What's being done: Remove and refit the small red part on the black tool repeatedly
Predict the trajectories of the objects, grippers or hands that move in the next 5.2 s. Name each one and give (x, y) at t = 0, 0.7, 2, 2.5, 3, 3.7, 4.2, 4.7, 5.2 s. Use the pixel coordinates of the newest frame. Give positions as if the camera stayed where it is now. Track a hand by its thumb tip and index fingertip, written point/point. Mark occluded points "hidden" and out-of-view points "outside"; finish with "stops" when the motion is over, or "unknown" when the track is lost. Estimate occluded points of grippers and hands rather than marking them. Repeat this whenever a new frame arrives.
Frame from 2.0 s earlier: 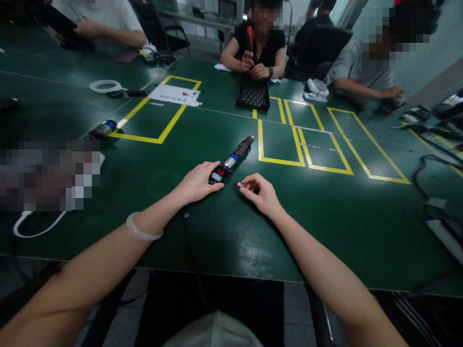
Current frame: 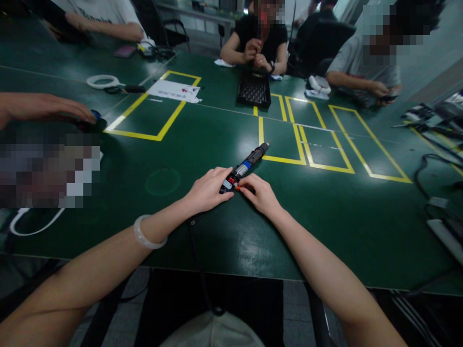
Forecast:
black corded electric screwdriver: (244, 168) (244, 167) (151, 128) (149, 125) (151, 129) stops
small red part: (236, 185) (237, 184) hidden hidden (206, 168) (233, 190) (236, 189) (237, 187) (235, 190)
left hand: (232, 193)/(235, 170) (239, 189)/(235, 171) (158, 147)/(138, 133) (150, 143)/(137, 137) (209, 158)/(211, 159) (238, 182)/(234, 191) (239, 194)/(235, 188) (238, 190)/(234, 188) (238, 192)/(232, 196)
right hand: (241, 189)/(239, 189) (240, 188)/(243, 187) (246, 186)/(244, 185) (245, 187)/(243, 187) (243, 188)/(241, 186) (235, 196)/(237, 191) (237, 192)/(239, 188) stops

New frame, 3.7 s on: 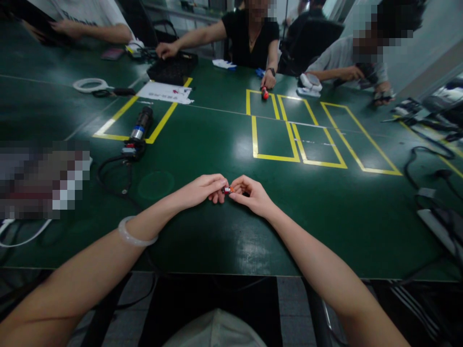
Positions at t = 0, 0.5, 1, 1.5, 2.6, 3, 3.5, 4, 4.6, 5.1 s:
black corded electric screwdriver: (138, 132) (138, 132) (138, 132) (138, 132) (145, 133) (191, 144) (235, 166) (238, 169) stops
small red part: (226, 190) (229, 189) (231, 187) (229, 190) (229, 190) (230, 186) stops
left hand: (231, 182)/(228, 191) (232, 194)/(229, 188) (232, 190)/(228, 188) (232, 192)/(226, 196) (152, 156)/(134, 150) (190, 168)/(179, 154) (226, 190)/(222, 175) (228, 193)/(225, 177) (233, 191)/(227, 169) (235, 187)/(228, 168)
right hand: (229, 196)/(231, 191) (231, 192)/(233, 188) (231, 191)/(233, 185) (232, 193)/(230, 188) (233, 193)/(232, 188) (233, 191)/(234, 186) (235, 187)/(237, 182) (235, 189)/(234, 189) stops

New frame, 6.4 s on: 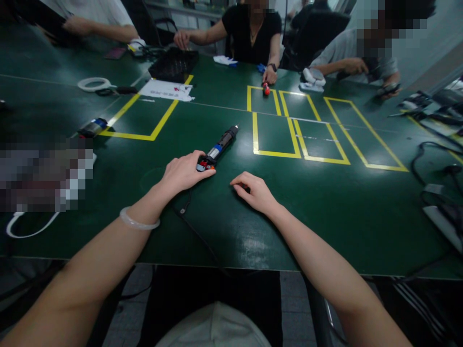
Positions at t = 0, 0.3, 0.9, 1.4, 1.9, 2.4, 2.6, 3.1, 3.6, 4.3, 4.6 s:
black corded electric screwdriver: (216, 150) (202, 144) (170, 130) (151, 128) (144, 128) stops
small red part: (210, 166) (197, 159) (166, 146) (171, 148) (177, 150) (184, 153) (216, 175) (227, 188) (228, 184) stops
left hand: (215, 170)/(204, 156) (203, 162)/(190, 149) (176, 147)/(156, 140) (161, 144)/(140, 135) (146, 137)/(135, 141) (183, 145)/(185, 145) (219, 172)/(224, 169) (229, 192)/(237, 172) (228, 189)/(226, 186) (226, 186)/(224, 186) (187, 150)/(183, 140)

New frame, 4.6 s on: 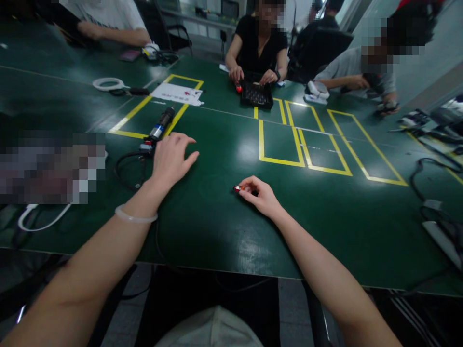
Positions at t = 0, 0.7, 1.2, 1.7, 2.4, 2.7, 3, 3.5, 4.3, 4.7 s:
black corded electric screwdriver: (157, 132) (161, 131) (213, 150) (233, 162) (236, 165) (237, 164) (237, 165) (239, 164) (235, 162) (234, 162)
small red part: (237, 189) (236, 182) (231, 180) (230, 181) (230, 180) (230, 180) (229, 180) (230, 180) (223, 175) (223, 174)
left hand: (198, 153)/(194, 143) (167, 152)/(149, 149) (208, 172)/(199, 161) (223, 185)/(217, 173) (225, 187)/(222, 172) (227, 187)/(224, 165) (228, 188)/(224, 166) (231, 184)/(224, 167) (224, 179)/(215, 168) (223, 178)/(214, 168)
right hand: (240, 193)/(240, 188) (235, 183)/(240, 181) (232, 185)/(235, 180) (231, 186)/(234, 182) (231, 185)/(233, 185) (232, 185)/(231, 184) (232, 185)/(230, 184) (235, 184)/(231, 182) (235, 184)/(232, 184) (235, 185)/(231, 186)

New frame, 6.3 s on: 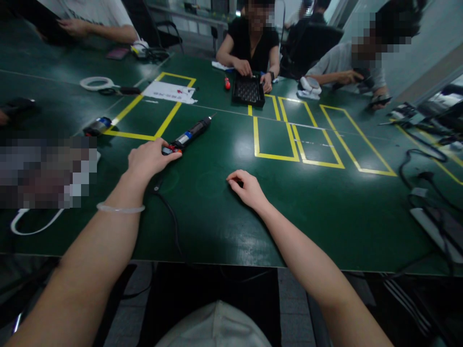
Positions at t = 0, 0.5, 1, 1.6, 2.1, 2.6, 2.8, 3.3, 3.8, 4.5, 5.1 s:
black corded electric screwdriver: (185, 138) (142, 127) stops
small red part: (177, 150) hidden hidden (222, 181) (221, 185) (225, 181) stops
left hand: (185, 150)/(167, 148) (147, 142)/(126, 137) (142, 141)/(133, 139) (225, 180)/(227, 176) (224, 178)/(230, 170) (226, 183)/(223, 186) (225, 185)/(224, 185) (225, 180)/(223, 183) (225, 183)/(222, 186) (224, 181)/(225, 183) (152, 142)/(123, 127)
right hand: (231, 181)/(227, 183) (230, 182)/(228, 183) (230, 182)/(228, 184) (227, 182)/(225, 178) (223, 189)/(223, 184) (223, 186)/(227, 181) (224, 184)/(226, 180) (226, 184)/(226, 180) (224, 185)/(226, 180) (226, 184)/(228, 180) (228, 183)/(229, 180)

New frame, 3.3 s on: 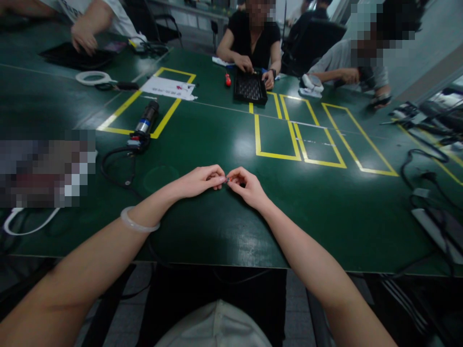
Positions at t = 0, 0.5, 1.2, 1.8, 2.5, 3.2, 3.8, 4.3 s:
black corded electric screwdriver: (144, 126) (144, 126) (144, 126) (143, 124) (154, 128) (228, 157) (233, 161) (234, 162)
left hand: (226, 180)/(224, 182) (226, 182)/(223, 185) (225, 181)/(226, 182) (151, 140)/(120, 123) (158, 151)/(143, 143) (217, 180)/(215, 164) (221, 183)/(220, 167) (223, 184)/(220, 168)

